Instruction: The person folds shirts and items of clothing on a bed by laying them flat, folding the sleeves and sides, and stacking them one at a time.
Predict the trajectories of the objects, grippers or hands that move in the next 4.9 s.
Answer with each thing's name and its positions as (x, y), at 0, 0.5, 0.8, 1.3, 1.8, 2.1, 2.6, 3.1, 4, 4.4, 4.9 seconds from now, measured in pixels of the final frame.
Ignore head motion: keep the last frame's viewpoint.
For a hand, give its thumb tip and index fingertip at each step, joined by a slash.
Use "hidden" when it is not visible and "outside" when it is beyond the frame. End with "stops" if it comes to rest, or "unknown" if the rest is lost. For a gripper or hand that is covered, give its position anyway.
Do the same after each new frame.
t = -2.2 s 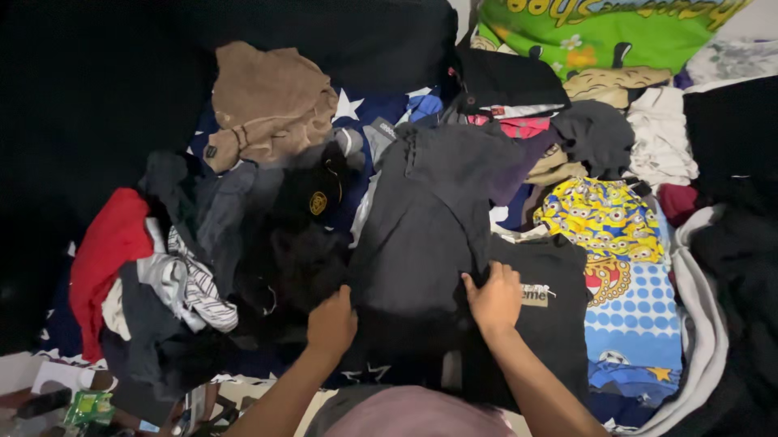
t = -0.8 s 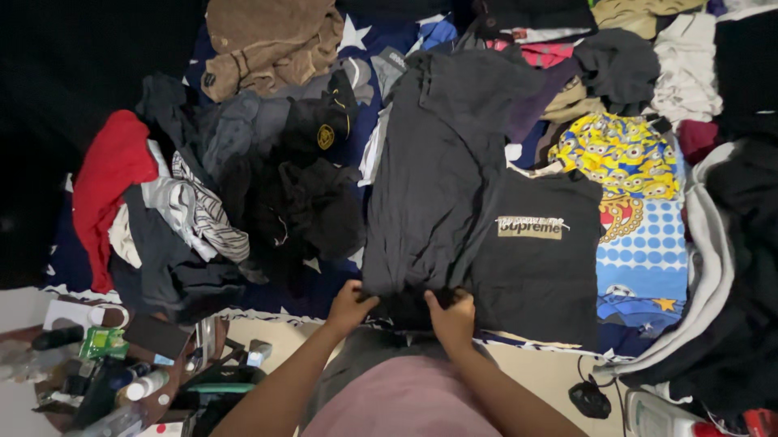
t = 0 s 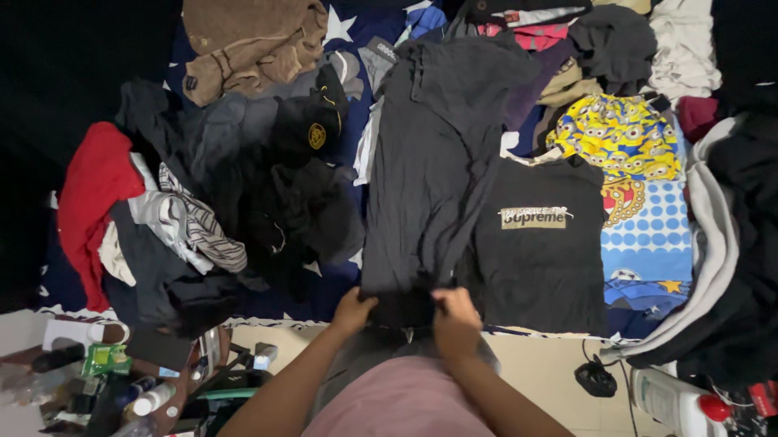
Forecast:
dark gray T-shirt with colorful cartoon print: (435, 176) (433, 171) (434, 168) (457, 125) (456, 97) (455, 95) (527, 29) (623, 87) (535, 234) (530, 241) (535, 234)
left hand: (375, 300)/(371, 295) (377, 302)/(367, 292) (384, 294)/(378, 285) (404, 156)/(408, 163) (402, 109)/(381, 101) (397, 153)/(381, 136) (490, 156)/(501, 167) (635, 85)/(632, 49) (525, 255)/(502, 242) (505, 271)/(490, 257) (559, 297)/(561, 239)
right hand: (443, 303)/(441, 294) (444, 291)/(455, 281) (433, 296)/(444, 297) (528, 179)/(532, 180) (444, 163)/(443, 111) (438, 154)/(433, 118) outside (772, 64)/(730, 58) (626, 287)/(603, 285) (604, 315)/(609, 317) (567, 263)/(587, 227)

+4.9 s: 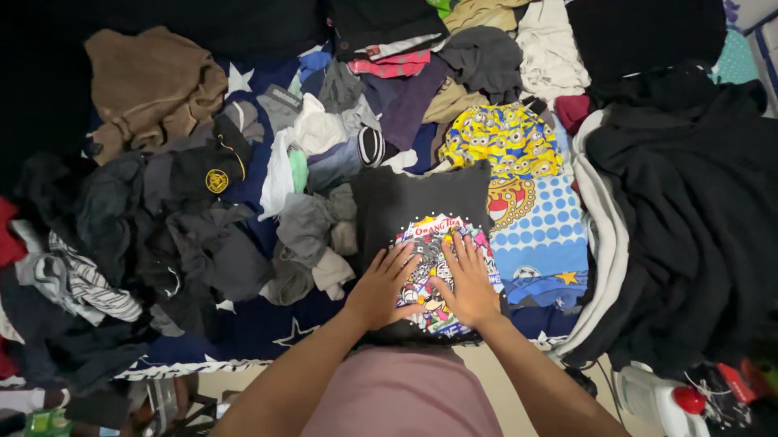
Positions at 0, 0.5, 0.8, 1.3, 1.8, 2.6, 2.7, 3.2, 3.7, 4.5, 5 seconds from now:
red T-shirt with white lettering: (8, 237) (8, 237) (8, 237) (8, 237) (8, 237) (8, 237) (8, 237) (8, 237) (8, 237) (5, 240) outside
light blue-gray underwear: (304, 226) (304, 226) (304, 226) (303, 230) (260, 216) (326, 175) (326, 175) (326, 175) hidden hidden hidden
gray underwear: (288, 280) (288, 280) (288, 280) (288, 280) (288, 280) (288, 280) (299, 243) (263, 200) (291, 163) (267, 176) (267, 176)
left hand: (424, 311)/(418, 255) (423, 326)/(411, 259) (418, 324)/(409, 276) (304, 237)/(265, 216) (246, 215)/(242, 209) (309, 285)/(296, 245) (302, 274)/(297, 237) (255, 199)/(252, 189) (305, 203)/(294, 173) (10, 253)/outside outside
right hand: (434, 277)/(447, 239) (427, 271)/(438, 229) (410, 260)/(419, 216) (390, 288)/(396, 257) (388, 280)/(394, 257) (383, 276)/(397, 252) (382, 278)/(397, 253) (384, 274)/(398, 254) (387, 271)/(398, 250) (398, 258)/(415, 246) (407, 254)/(423, 243)

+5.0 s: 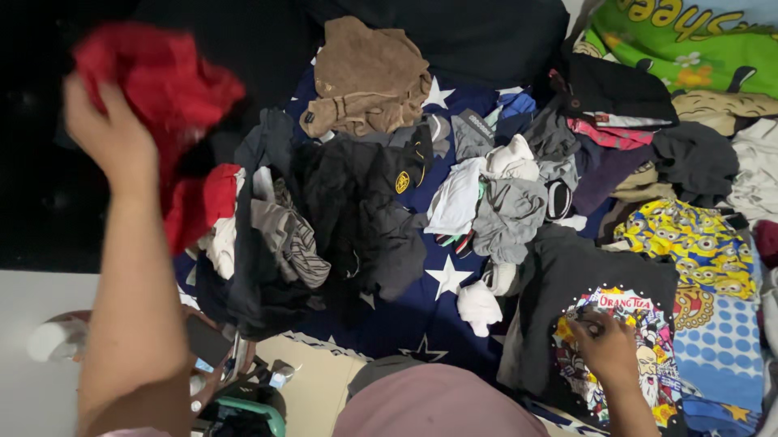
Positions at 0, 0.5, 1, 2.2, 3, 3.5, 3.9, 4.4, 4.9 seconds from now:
red T-shirt with white lettering: (164, 109) (399, 97) (548, 208) (516, 277) (501, 284) (497, 239) (643, 40) (481, 217) (474, 230)
left hand: (105, 89)/(109, 73) outside (486, 95)/(514, 87) (453, 206)/(454, 191) (449, 273)/(448, 233) (404, 172)/(393, 152) outside (354, 277)/(350, 263) (364, 287)/(341, 294)
right hand: (572, 324)/(588, 318) (537, 265)/(572, 212) (614, 254)/(601, 242) (579, 268)/(596, 270) (597, 282)/(594, 263) (647, 203)/(651, 193) unknown

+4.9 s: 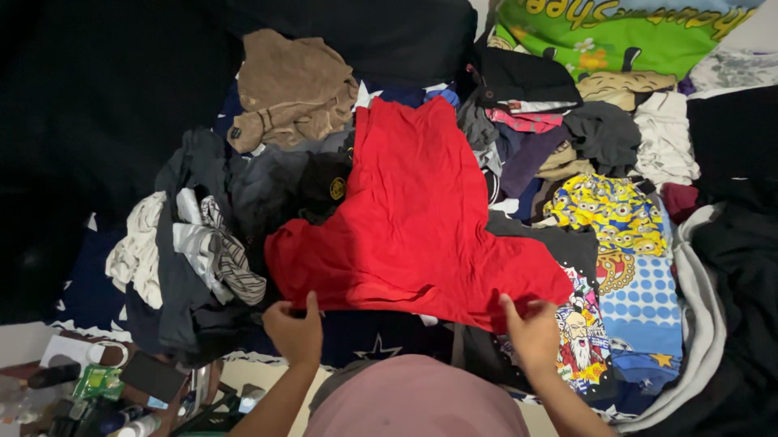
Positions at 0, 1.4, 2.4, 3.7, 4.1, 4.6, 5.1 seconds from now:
red T-shirt with white lettering: (416, 225) (425, 211) (408, 212) (407, 198) (410, 186) (416, 193) (408, 191)
left hand: (315, 296)/(293, 306) (394, 327)/(405, 317) (435, 152)/(429, 145) (420, 104)/(417, 120) (426, 79)/(433, 89) (397, 139)/(388, 132) (412, 139)/(415, 127)
right hand: (502, 298)/(527, 309) (465, 297)/(474, 299) (437, 272)/(453, 262) (434, 272)/(440, 276) (434, 275)/(438, 282) (434, 272)/(440, 284) (419, 279)/(433, 274)

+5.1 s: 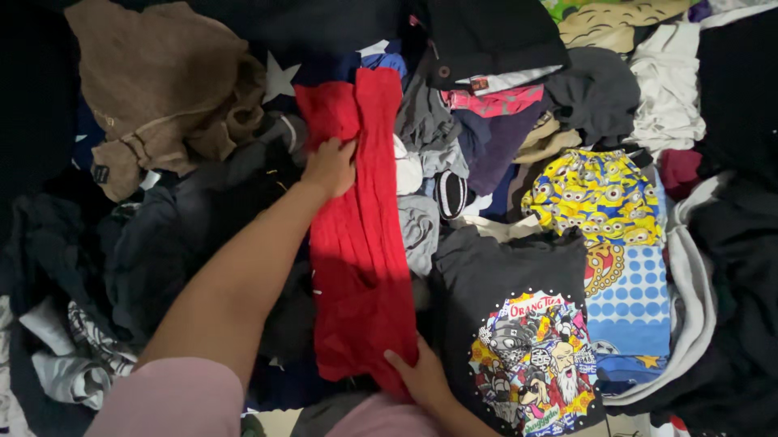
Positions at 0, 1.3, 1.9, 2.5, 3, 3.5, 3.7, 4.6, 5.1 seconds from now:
red T-shirt with white lettering: (359, 233) (367, 317) (375, 357) (602, 104) outside (561, 420) (573, 409) (519, 247) (663, 310)
left hand: (354, 155)/(355, 135) (350, 403)/(353, 357) (347, 426)/(354, 398) unknown
right hand: (388, 352)/(404, 330) (468, 380)/(449, 330) (447, 429)/(446, 388) unknown

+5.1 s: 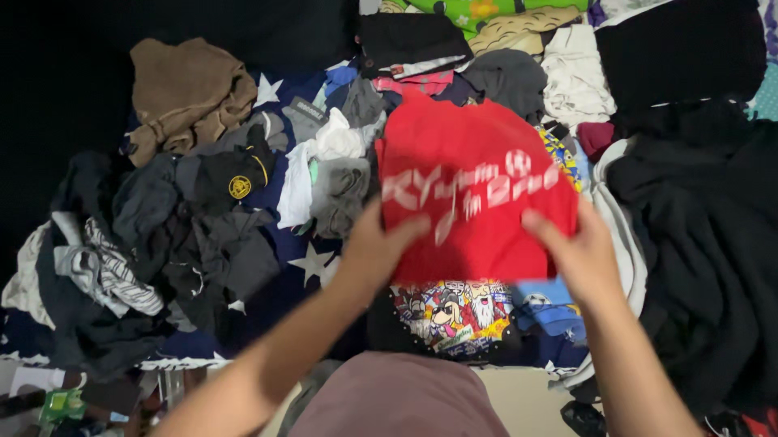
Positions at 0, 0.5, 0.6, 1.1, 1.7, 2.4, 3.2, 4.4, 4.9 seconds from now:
red T-shirt with white lettering: (474, 192) (432, 287) (431, 292) (427, 287) (424, 280) (399, 273) stops
white rolled socks: (328, 297) (328, 297) (328, 297) (328, 297) (328, 297) (282, 244) (284, 239) hidden hidden
dark gray garment: (237, 252) (237, 252) (237, 252) (237, 252) (237, 252) (237, 252) (222, 246) (138, 224) (126, 241)
left hand: (420, 229)/(409, 204) (391, 320)/(361, 288) (416, 315)/(393, 272) (413, 345)/(406, 292) (358, 331)/(359, 316) (304, 265)/(271, 233) (232, 254)/(219, 234) outside outside
right hand: (528, 221)/(536, 196) (486, 308)/(521, 284) (455, 292)/(485, 260) (410, 279)/(422, 239) (370, 246)/(373, 212) (369, 298)/(383, 275) (358, 275)/(374, 258) (271, 162)/(266, 154) (197, 242)/(200, 227)

